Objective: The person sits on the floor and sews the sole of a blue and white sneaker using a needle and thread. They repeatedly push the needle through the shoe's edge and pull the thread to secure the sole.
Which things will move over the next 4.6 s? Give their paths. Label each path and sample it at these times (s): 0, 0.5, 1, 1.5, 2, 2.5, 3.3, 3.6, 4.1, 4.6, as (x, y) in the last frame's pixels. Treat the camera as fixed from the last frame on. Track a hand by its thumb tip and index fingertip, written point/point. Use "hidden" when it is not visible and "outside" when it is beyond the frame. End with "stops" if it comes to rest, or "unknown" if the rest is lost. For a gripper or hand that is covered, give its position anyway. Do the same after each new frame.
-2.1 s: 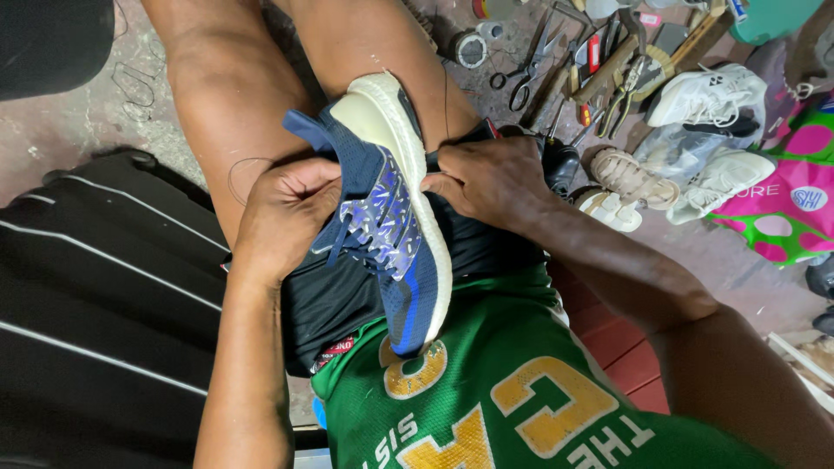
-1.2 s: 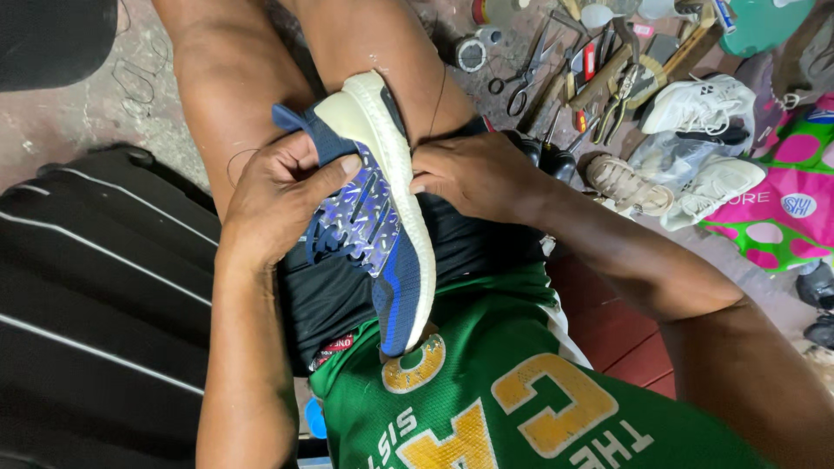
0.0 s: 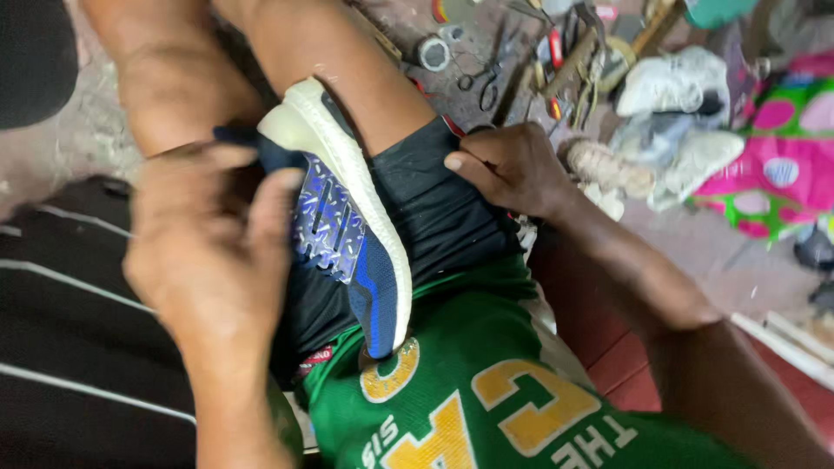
blue and white sneaker: (341, 215) (341, 215) (383, 245) (371, 255) (381, 262) (392, 258) (343, 226) (334, 228) (341, 218) (347, 223)
wooden-handled stitching needle: hidden (464, 165) (494, 139) hidden hidden hidden (397, 180) (390, 189) (398, 176) (451, 188)
black thread: hidden (234, 182) (244, 184) (222, 186) (228, 183) (233, 185) (226, 186) (229, 218) (217, 177) (248, 182)
left hand: (293, 183)/(237, 164) (424, 169)/(413, 157) (386, 159)/(382, 133) (390, 202)/(386, 117) (419, 217)/(376, 79) (430, 203)/(378, 66) (299, 204)/(296, 206) (185, 222)/(156, 273) (295, 212)/(298, 178) (330, 210)/(321, 207)
right hand: (451, 161)/(494, 168) (447, 165)/(485, 172) (461, 165)/(445, 128) (437, 172)/(435, 178) (514, 99)/(497, 94) (504, 180)/(488, 150) (356, 214)/(356, 141) (350, 214)/(348, 150) (361, 199)/(356, 137) (430, 220)/(422, 129)

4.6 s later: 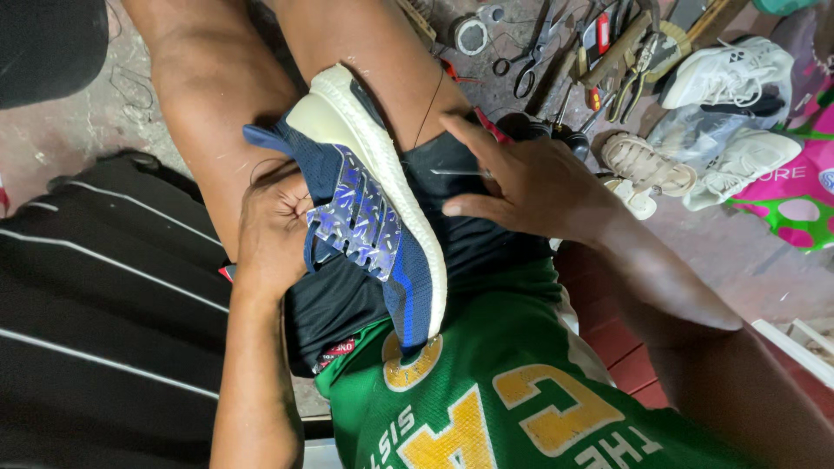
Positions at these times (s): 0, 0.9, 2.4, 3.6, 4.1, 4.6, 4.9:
blue and white sneaker: (367, 208) (366, 207) (329, 254) (359, 221) (366, 220) (376, 218) (381, 215)
wooden-handled stitching needle: (477, 175) (411, 172) (381, 286) (433, 178) (459, 166) (456, 169) (452, 170)
black thread: (267, 165) (267, 163) (429, 93) stops
left hand: (350, 195)/(342, 191) (347, 200)/(343, 196) (288, 268)/(307, 227) (365, 190)/(368, 174) (338, 220)/(360, 199) (352, 233)/(358, 203) (356, 243)/(351, 220)
right hand: (454, 207)/(449, 109) (367, 183)/(392, 189) (396, 282)/(356, 272) (405, 183)/(400, 178) (436, 176)/(419, 174) (432, 177)/(419, 174) (428, 177)/(416, 180)

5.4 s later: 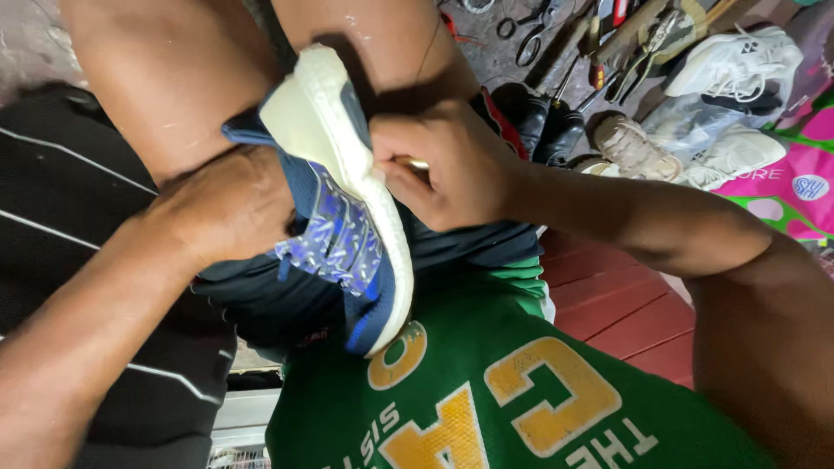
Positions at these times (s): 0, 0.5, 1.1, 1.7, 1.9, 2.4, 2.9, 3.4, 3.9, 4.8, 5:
blue and white sneaker: (344, 202) (336, 223) (341, 224) (350, 224) (345, 225) (352, 220) (358, 213) (349, 213) (326, 230) (334, 221) (330, 222)
wooden-handled stitching needle: (412, 164) (425, 156) (431, 149) (431, 148) (424, 148) (431, 142) (440, 137) (429, 139) (409, 155) hidden hidden
black thread: (427, 52) (204, 192) (155, 204) (211, 221) (200, 202) (223, 168) (226, 189) (318, 131) (410, 72) (419, 66) (414, 64)
left hand: (276, 213)/(271, 212) (200, 199)/(221, 210) (8, 206)/outside (104, 222)/(125, 240) (111, 167)/(138, 184) (252, 193)/(251, 197) (217, 207)/(214, 205) (142, 197)/(173, 198) (271, 173)/(304, 159) (304, 193)/(328, 181) (318, 194)/(333, 188)
right hand: (380, 168)/(395, 167) (395, 169)/(397, 168) (403, 161)/(401, 163) (407, 159)/(401, 168) (404, 158)/(399, 165) (415, 155)/(405, 159) (418, 150)/(409, 154) (414, 150)/(401, 156) (386, 169)/(380, 164) (394, 170)/(392, 158) (386, 189)/(395, 168)

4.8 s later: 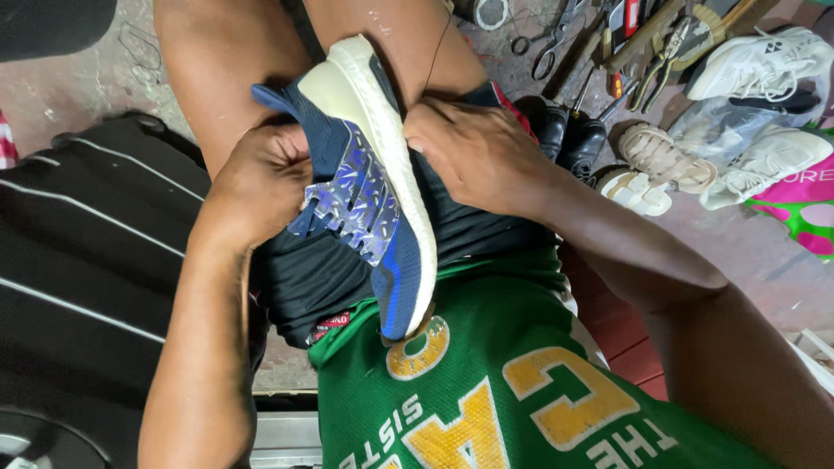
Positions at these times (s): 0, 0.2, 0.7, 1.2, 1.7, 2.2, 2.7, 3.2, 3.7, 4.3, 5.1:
blue and white sneaker: (365, 189) (361, 190) (375, 191) (374, 181) (432, 201) (432, 201) (432, 201) (431, 243) (419, 242) (388, 194) (386, 189)
wooden-handled stitching needle: hidden hidden hidden hidden hidden (530, 125) (491, 145) (467, 122) (490, 125) (518, 129) (449, 139)
black thread: (437, 55) (433, 54) (440, 63) (451, 84) (462, 104) (472, 124) hidden hidden hidden (448, 116) (275, 175)
left hand: (342, 165)/(362, 154) (353, 167)/(366, 162) (349, 157)/(368, 142) (332, 137)/(344, 121) (409, 162)/(398, 130) (469, 139)/(459, 132) (395, 116)/(405, 38) (467, 174)/(445, 10) (466, 184)/(422, 10) (280, 127)/(296, 124) (176, 184)/(168, 229)
right hand: (416, 145)/(415, 134) (408, 158)/(417, 140) (404, 158)/(446, 139) (475, 104)/(530, 112) (510, 121)/(552, 137) (493, 122)/(537, 144) (457, 169)/(451, 157) (439, 126)/(438, 126) (766, 42)/(788, 39) (510, 118)/(481, 79) (400, 176)/(405, 102)

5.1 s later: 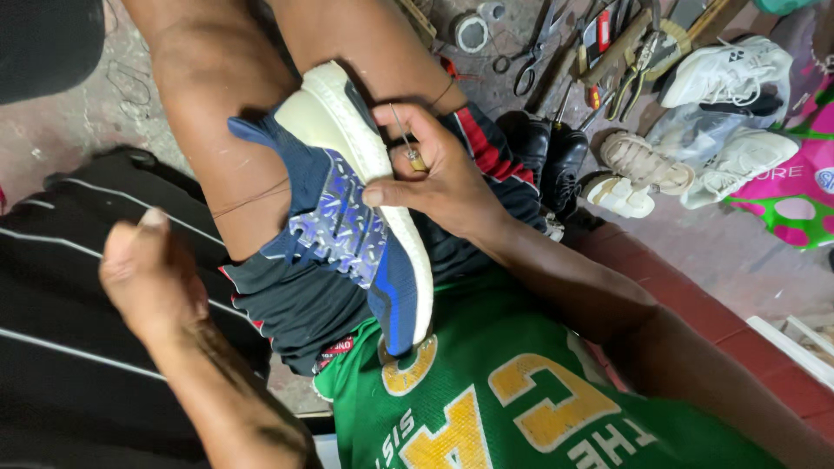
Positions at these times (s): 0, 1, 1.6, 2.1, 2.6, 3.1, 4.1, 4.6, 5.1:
blue and white sneaker: (352, 208) (355, 203) (354, 210) (356, 207) (336, 242) (313, 277) (318, 252) (351, 227) (360, 216)
wooden-handled stitching needle: (413, 156) (420, 143) (402, 151) (386, 159) (441, 210) (367, 283) (398, 257) (425, 180) (453, 167)
black thread: (250, 199) (212, 180) (243, 178) (409, 92) stops
left hand: (155, 215)/(149, 259) (288, 184)/(267, 213) (312, 198)/(324, 191) (292, 190)/(295, 217) (312, 248)/(312, 185) (274, 296)/(285, 194) (298, 275)/(303, 206) (353, 196)/(352, 154) (340, 206)/(350, 189)
right hand: (368, 194)/(369, 123) (402, 197)/(393, 135) (406, 134)/(407, 149) (338, 162)/(365, 172) (441, 174)/(427, 197) (408, 282)/(371, 273) (425, 259)/(378, 242) (430, 179)/(403, 172) (435, 172)/(418, 167)

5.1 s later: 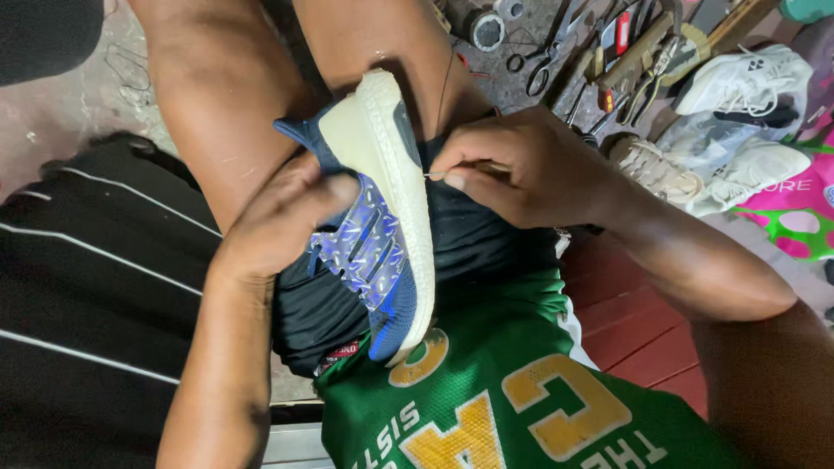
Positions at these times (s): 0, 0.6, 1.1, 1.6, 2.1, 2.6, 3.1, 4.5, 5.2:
blue and white sneaker: (375, 215) (382, 211) (395, 216) (388, 206) (410, 199) (463, 223) (475, 211) (378, 241) (381, 239)
wooden-handled stitching needle: (476, 169) (485, 164) (447, 175) (456, 163) hidden hidden hidden (472, 196) hidden
black thread: (443, 89) (443, 89) (443, 89) hidden hidden hidden hidden (444, 106) (445, 101)
left hand: (353, 202)/(364, 184) (367, 216)/(389, 177) (329, 216)/(328, 219) (341, 204)/(346, 199) (284, 246)/(272, 247) (214, 417)/(211, 390) (433, 371)/(425, 329) (360, 201)/(382, 185) (354, 202)/(376, 194)
right hand: (456, 173)/(438, 167) (467, 167)/(446, 165) (451, 172)/(445, 174) (430, 168)/(445, 167) (474, 149)/(466, 149) (519, 171)/(508, 161) (503, 171)/(489, 148) (438, 200)/(440, 196) (433, 207)/(451, 197)

